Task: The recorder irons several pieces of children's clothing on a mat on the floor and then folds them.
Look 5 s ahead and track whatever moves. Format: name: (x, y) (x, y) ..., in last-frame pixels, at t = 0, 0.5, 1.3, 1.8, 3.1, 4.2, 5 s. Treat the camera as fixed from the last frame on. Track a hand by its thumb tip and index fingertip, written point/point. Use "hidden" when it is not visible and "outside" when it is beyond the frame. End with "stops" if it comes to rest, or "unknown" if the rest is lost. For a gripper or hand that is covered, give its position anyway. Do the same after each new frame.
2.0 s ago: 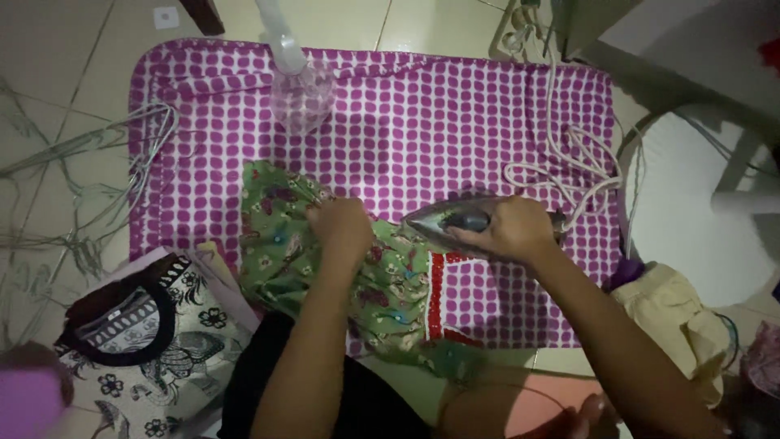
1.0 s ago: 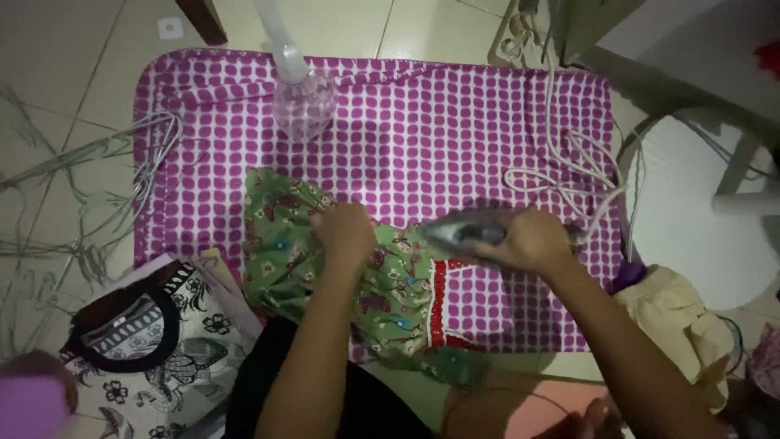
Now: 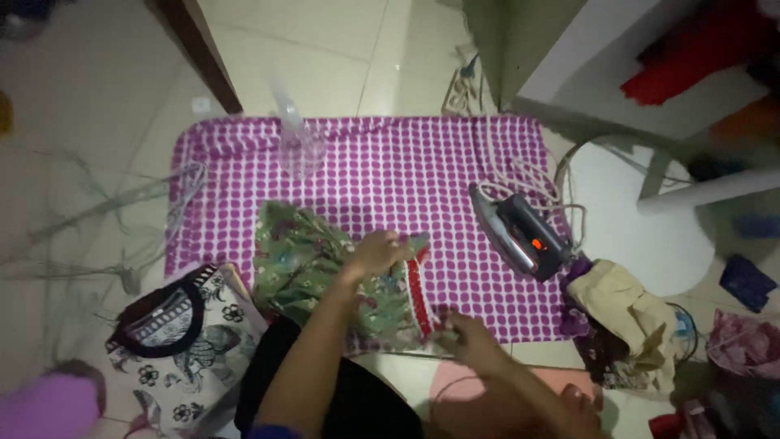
dark gray electric iron: (522, 234) (522, 234) (522, 234) (522, 234) (522, 234) (527, 234) (372, 269)
green floral child's dress with red trim: (344, 278) (454, 226) (432, 157) (460, 257) (396, 227) (387, 224) (373, 213)
left hand: (419, 251)/(405, 251) (370, 122)/(367, 100) outside (337, 224)/(295, 104) (340, 280)/(306, 265) (317, 209)/(317, 217) (290, 203)/(279, 194)
right hand: (435, 339)/(434, 327) (605, 189)/(612, 163) outside (676, 151)/(664, 143) (456, 307)/(475, 293) (507, 207)/(527, 223) (341, 253)/(365, 240)

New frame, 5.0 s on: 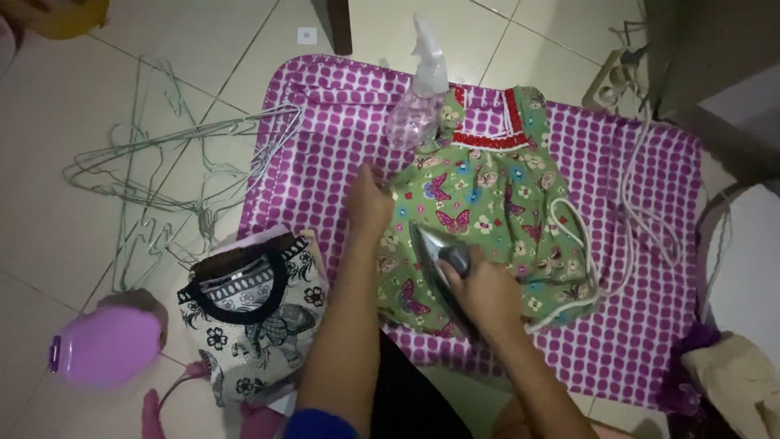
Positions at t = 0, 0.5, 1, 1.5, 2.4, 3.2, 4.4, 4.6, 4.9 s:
dark gray electric iron: (453, 278) (430, 266) (409, 223) (398, 244) (477, 197) (521, 212) (576, 268) (566, 231) (563, 287)
green floral child's dress with red trim: (485, 226) (482, 220) (478, 211) (478, 211) (478, 211) (478, 211) (489, 236) stops
left hand: (386, 184)/(376, 170) (374, 196)/(370, 181) (355, 180)/(338, 164) (358, 175)/(345, 158) (373, 175)/(357, 158) (434, 198)/(424, 173) (401, 211)/(392, 208) (385, 208)/(373, 198) (476, 230)/(473, 219)
right hand: (440, 266)/(466, 255) (420, 255)/(445, 251) (401, 205)/(418, 190) (399, 231)/(414, 212) (466, 174)/(491, 169) (519, 182)/(547, 184) (577, 234)/(601, 233) (563, 197)/(584, 195) (564, 266)/(588, 268)

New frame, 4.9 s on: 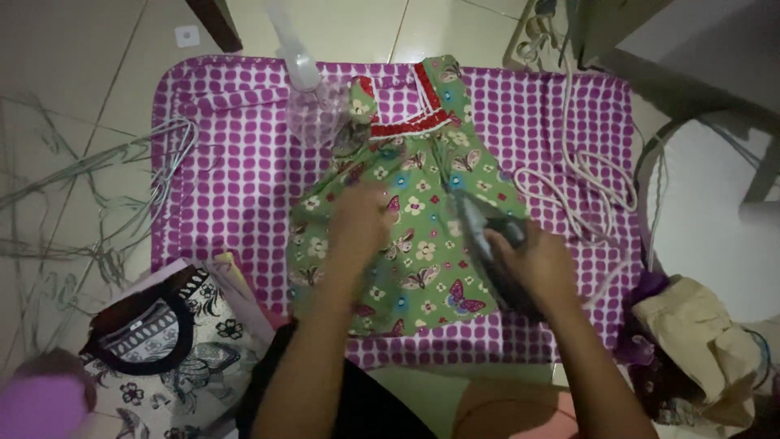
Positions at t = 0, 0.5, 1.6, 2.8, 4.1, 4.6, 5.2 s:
dark gray electric iron: (500, 254) (539, 304) (454, 214) (570, 205) (592, 230) stops
green floral child's dress with red trim: (408, 217) (407, 220) (403, 221) (432, 239) outside outside (564, 262)
left hand: (395, 214)/(391, 203) (373, 214)/(361, 221) (377, 202)/(356, 212) (366, 233)/(348, 226) outside unknown
right hand: (489, 236)/(516, 232) (535, 292)/(571, 293) (439, 190)/(464, 176) (564, 175)/(593, 181) outside outside outside

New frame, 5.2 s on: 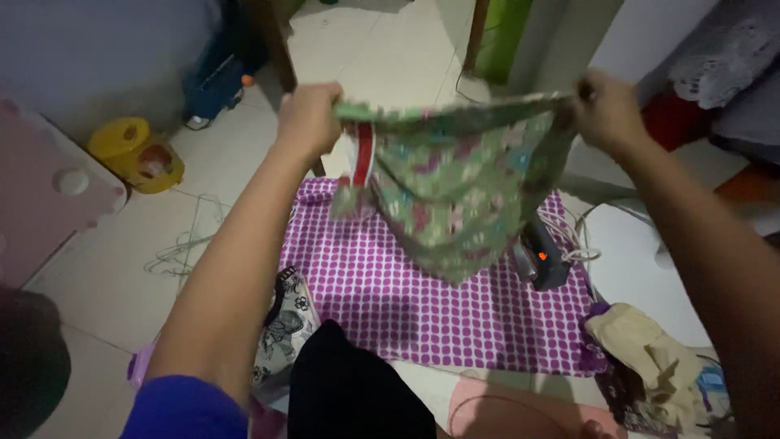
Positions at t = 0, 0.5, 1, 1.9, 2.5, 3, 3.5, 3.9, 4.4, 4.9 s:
green floral child's dress with red trim: (457, 177) (436, 243) (423, 272) (424, 273) (422, 276) (423, 281) (413, 282) (415, 294) (419, 294) (416, 285)
left hand: (341, 132)/(339, 117) (329, 267)/(330, 272) (319, 323)/(326, 319) (328, 278)/(329, 282) (327, 279)/(322, 277) (358, 255)/(336, 244) (334, 252)/(333, 236) (318, 267)/(327, 260) (374, 255)/(368, 256) (396, 255)/(388, 254)
right hand: (565, 109)/(577, 101) (527, 312)/(518, 305) (497, 342)/(502, 354) (495, 290)/(504, 288) (489, 311)/(502, 297) (463, 221)/(473, 207) (499, 269)/(501, 262) (495, 317)/(495, 314) (474, 267)/(477, 252) (456, 260)/(459, 250)

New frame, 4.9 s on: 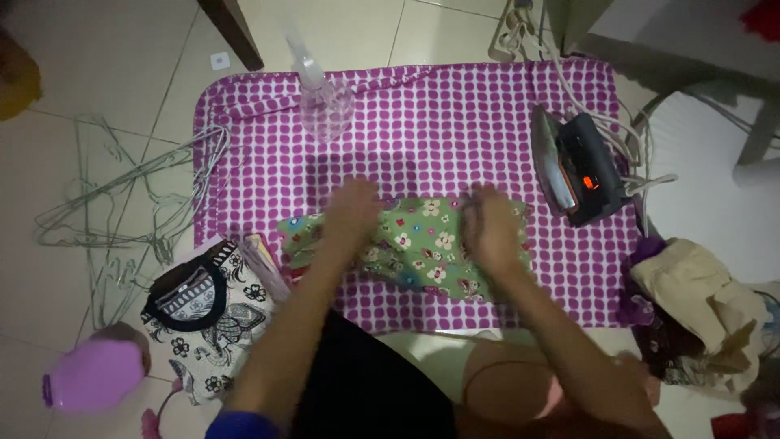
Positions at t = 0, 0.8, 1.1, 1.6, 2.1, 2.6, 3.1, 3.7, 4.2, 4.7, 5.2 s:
green floral child's dress with red trim: (412, 244) (404, 247) (406, 251) (417, 257) (386, 248) (395, 250) (449, 125) (462, 220) (467, 217) (469, 220) (465, 231)
left hand: (382, 202)/(371, 200) (421, 238)/(419, 201) (446, 282)/(443, 240) (357, 212)/(371, 210) (349, 222)/(338, 210) (406, 235)/(381, 201) (370, 209)/(364, 203) (418, 242)/(411, 222) (431, 231)/(421, 224) (449, 238)/(442, 231) (446, 262)/(419, 252)
right hand: (465, 210)/(468, 195) (487, 239)/(506, 248) (509, 236)/(507, 242) (469, 230)/(475, 223) (422, 246)/(440, 226) (430, 231)/(437, 219) (468, 162)/(459, 136) (476, 268)/(487, 256) (472, 243)/(473, 236) (475, 236)/(485, 248) (473, 272)/(476, 276)

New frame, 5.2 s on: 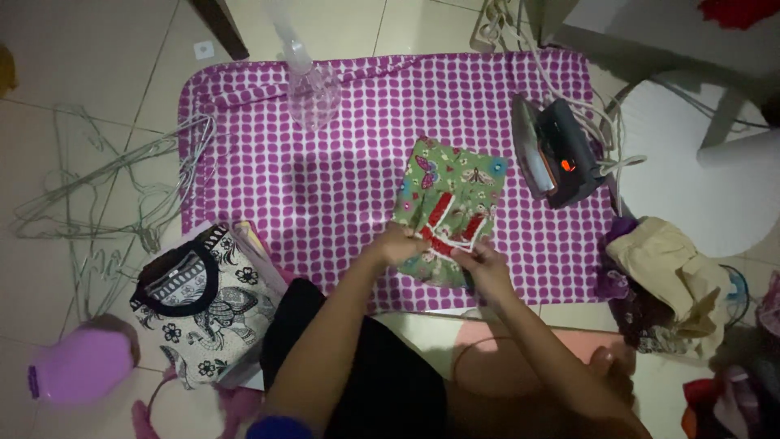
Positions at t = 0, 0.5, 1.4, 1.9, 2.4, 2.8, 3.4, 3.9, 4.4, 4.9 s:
dark gray electric iron: (556, 151) (556, 151) (556, 151) (556, 151) (556, 151) (556, 151) (556, 151) (556, 151) (553, 142) (465, 197)
green floral child's dress with red trim: (447, 213) (443, 220) (445, 226) (451, 210) (454, 202) (449, 207) (468, 179) (453, 185) stops
left hand: (429, 243)/(403, 235) (410, 276)/(390, 252) (403, 283)/(405, 275) (429, 197)/(425, 181) (462, 202)/(459, 170) (443, 208)/(438, 177) (399, 195)/(380, 184) (408, 185)/(400, 184) (419, 206)/(407, 205) (417, 217)/(403, 217)
right hand: (455, 252)/(458, 256) (446, 289)/(452, 275) (451, 311)/(446, 287) (489, 199)/(489, 202) (457, 195)/(465, 168) (461, 199)/(494, 175) (482, 164)/(484, 151) (423, 240)/(413, 220) (546, 111)/(564, 129) (456, 172)/(479, 182)

